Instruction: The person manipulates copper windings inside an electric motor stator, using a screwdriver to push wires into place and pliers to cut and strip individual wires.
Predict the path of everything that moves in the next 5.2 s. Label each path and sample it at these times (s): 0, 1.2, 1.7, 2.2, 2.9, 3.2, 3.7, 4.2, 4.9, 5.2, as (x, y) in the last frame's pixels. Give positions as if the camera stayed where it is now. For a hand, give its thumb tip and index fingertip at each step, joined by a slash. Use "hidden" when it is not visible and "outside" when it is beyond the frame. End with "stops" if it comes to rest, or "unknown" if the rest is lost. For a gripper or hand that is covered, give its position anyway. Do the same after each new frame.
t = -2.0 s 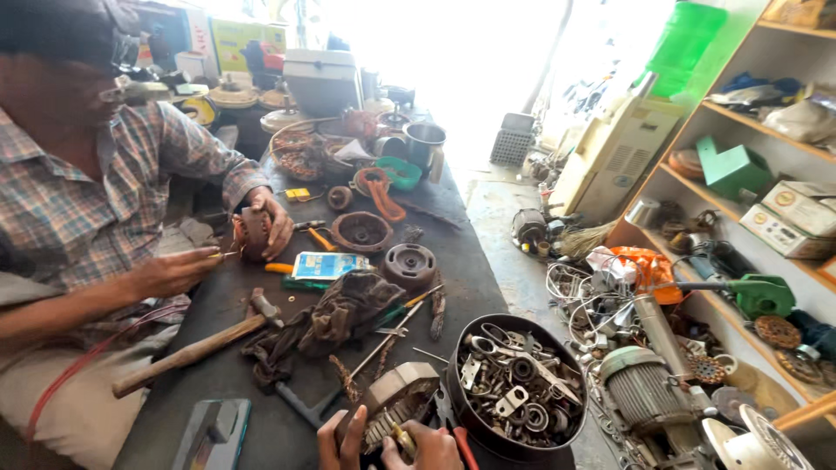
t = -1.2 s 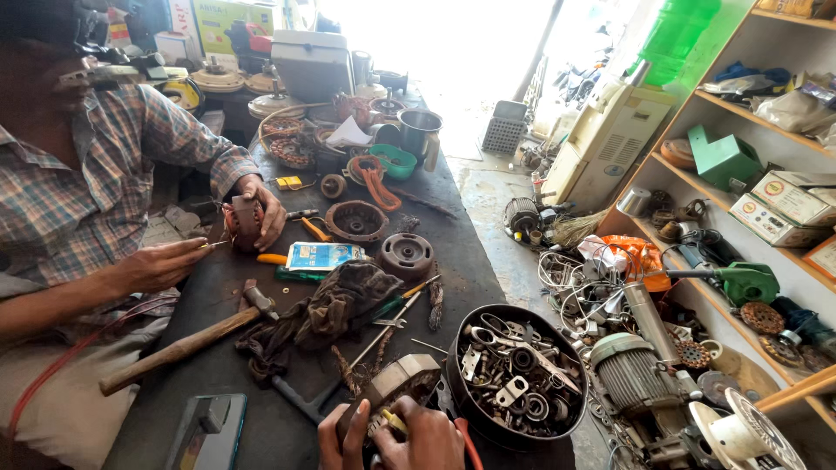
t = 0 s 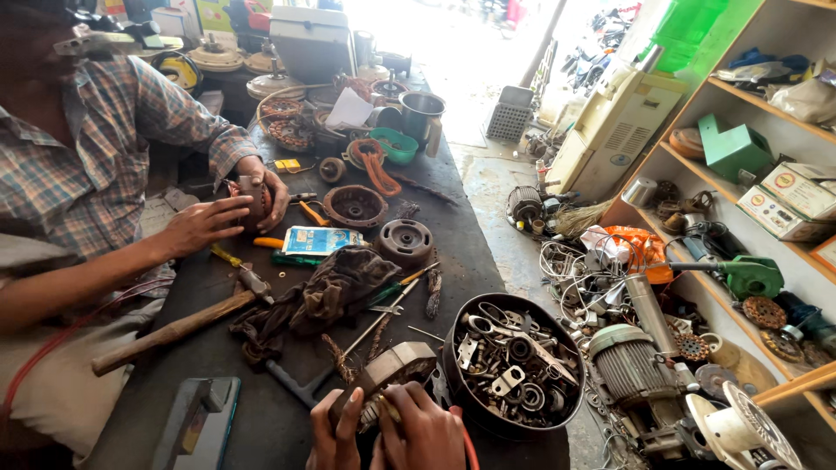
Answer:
small yellow screwdriver: (391, 410) hidden (432, 445) (429, 435) (420, 405) (428, 417) (406, 405) (387, 401) hidden hidden
left hand: (370, 432)/(355, 394) (391, 431)/(349, 378) (389, 434)/(369, 386) stops
right hand: (379, 410)/(386, 395) (389, 398)/(392, 379) (423, 451)/(428, 428) (422, 436)/(419, 419) (432, 412)/(419, 401) (411, 421)/(420, 404) (395, 412)/(407, 399) (395, 408)/(402, 389) (393, 388)/(402, 382) (399, 385)/(401, 379)

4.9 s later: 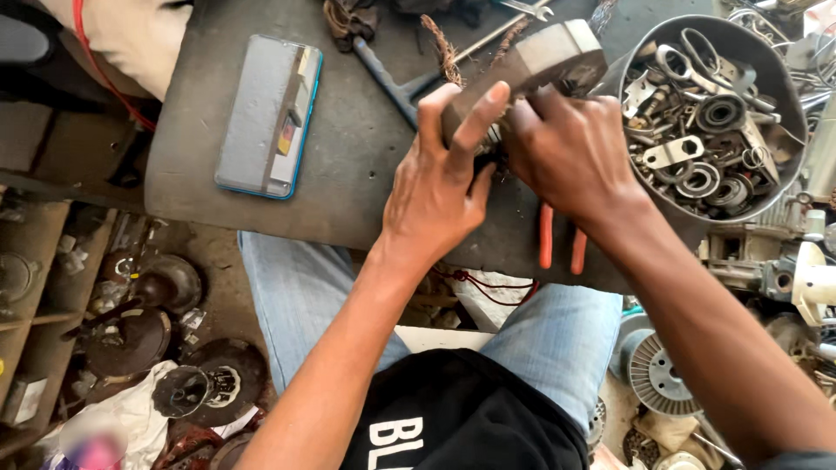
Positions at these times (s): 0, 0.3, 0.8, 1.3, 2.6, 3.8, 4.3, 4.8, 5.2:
metal motor stator: (525, 86) (528, 83) (532, 92) (548, 83) (476, 148) (537, 130) (553, 120) (522, 119) (477, 117)
small yellow screwdriver: hidden hidden hidden hidden hidden (570, 199) (589, 214) (578, 228) (597, 211)
left hand: (488, 169)/(497, 86) (490, 170)/(496, 89) (491, 174)/(504, 96) (497, 175)/(518, 91) (446, 174)/(440, 140) (480, 182)/(499, 124) (504, 187)/(509, 112) (490, 188)/(476, 116) (464, 187)/(422, 123)
right hand: (510, 124)/(526, 119) (518, 123)/(525, 115) (513, 131)/(532, 135) (516, 138)/(527, 135) (525, 195)/(534, 179) (567, 207)/(577, 184) (586, 225)/(598, 201) (581, 232)/(602, 204) (587, 229)/(607, 199)

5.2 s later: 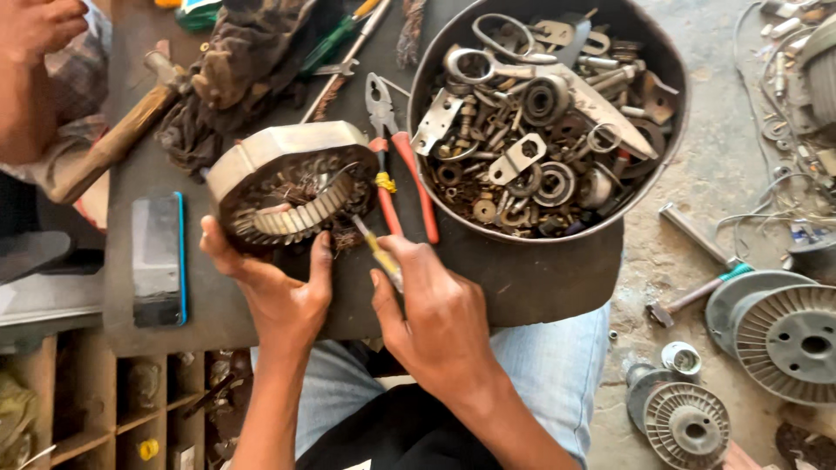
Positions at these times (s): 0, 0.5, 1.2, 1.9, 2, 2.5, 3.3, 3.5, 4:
metal motor stator: (293, 185) (304, 182) (273, 186) (290, 182) stops
small yellow screwdriver: (380, 255) (346, 237) (334, 257) (342, 257) (343, 256) (339, 255) (338, 249) (344, 237) (324, 269)
left hand: (324, 243)/(206, 227) (325, 239)/(217, 213) (308, 243)/(189, 213) (312, 242)/(205, 210) (314, 240)/(206, 211) (315, 239)/(199, 214) (319, 241)/(196, 219) (322, 244)/(191, 219) (319, 248)/(211, 209)
right hand: (376, 275)/(385, 239) (333, 264)/(348, 224) (321, 262)/(337, 235) (335, 266)/(340, 242) (336, 263)/(340, 240) (334, 262)/(336, 239) (340, 251)/(348, 241) (347, 246)/(364, 232) (315, 248)/(318, 211)

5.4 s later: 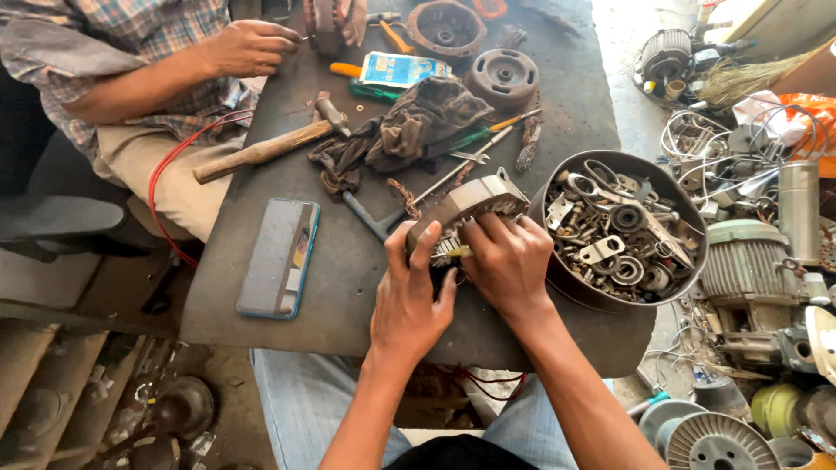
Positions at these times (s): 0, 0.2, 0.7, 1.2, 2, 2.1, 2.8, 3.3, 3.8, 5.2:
metal motor stator: (465, 215) (468, 222) (468, 224) (460, 223) (444, 221) (445, 222) (450, 219) (462, 215) (468, 214) (470, 208)
small yellow screwdriver: (456, 252) (501, 292) (521, 248) (520, 256) (502, 251) (501, 250) (503, 249) (504, 252) (513, 292) (483, 283)
left hand: (451, 274)/(430, 221) (449, 278)/(433, 225) (380, 273)/(383, 237) (389, 243)/(412, 231) (419, 222)/(437, 191) (426, 205)/(444, 191) (423, 192)/(438, 178) (409, 169)/(420, 137) (449, 263)/(410, 197) (446, 262)/(413, 197)
right hand: (473, 247)/(469, 236) (498, 243)/(503, 233) (507, 211)/(510, 178) (511, 217)/(522, 180) (494, 217)/(512, 179) (494, 219)/(511, 179) (495, 213)/(512, 177) (495, 215)/(513, 177) (509, 245)/(522, 214) (476, 285)/(484, 271)

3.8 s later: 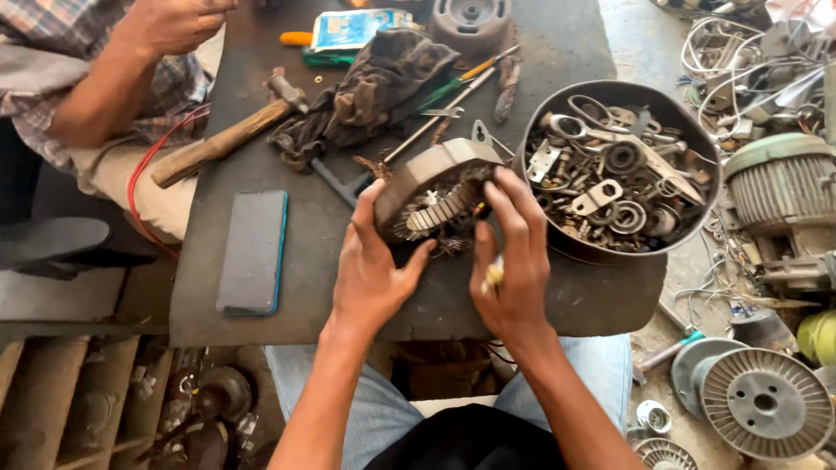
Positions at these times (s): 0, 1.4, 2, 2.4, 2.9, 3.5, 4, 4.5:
small yellow screwdriver: (492, 274) (466, 264) (459, 249) (481, 239) (443, 231) (445, 276) (462, 262) (457, 259)
right hand: (486, 221)/(494, 186) (458, 267)/(466, 250) (472, 250)/(466, 252) (467, 245)/(480, 218) (438, 234)/(442, 218) (434, 274)/(434, 246) (450, 259)/(457, 238) (448, 262)/(449, 238)

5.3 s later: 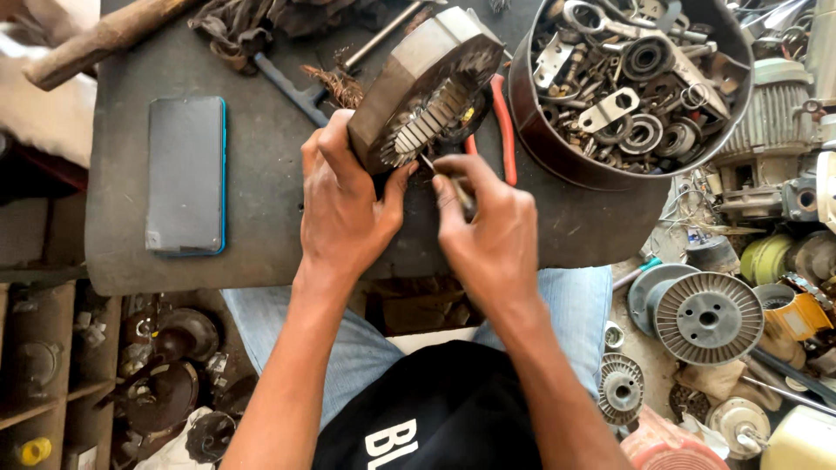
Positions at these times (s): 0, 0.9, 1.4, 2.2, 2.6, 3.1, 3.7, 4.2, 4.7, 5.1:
small yellow screwdriver: (452, 187) hidden hidden (478, 188) (440, 175) (419, 146) (479, 198) (443, 234) (441, 230) (439, 228)
left hand: (406, 164)/(353, 112) (402, 162)/(346, 103) (404, 162)/(346, 101) (396, 166)/(340, 102) (396, 167)/(338, 103) (398, 166)/(342, 103) (400, 167)/(344, 106) (388, 156)/(323, 91) (362, 79)/(403, 55) (388, 98)/(399, 62)
right hand: (440, 178)/(443, 159) (463, 158)/(440, 145) (433, 159)/(443, 141) (427, 188)/(451, 152) (424, 162)/(427, 149) (416, 127)/(431, 127) (445, 163)/(458, 149) (439, 202)/(435, 168) stops

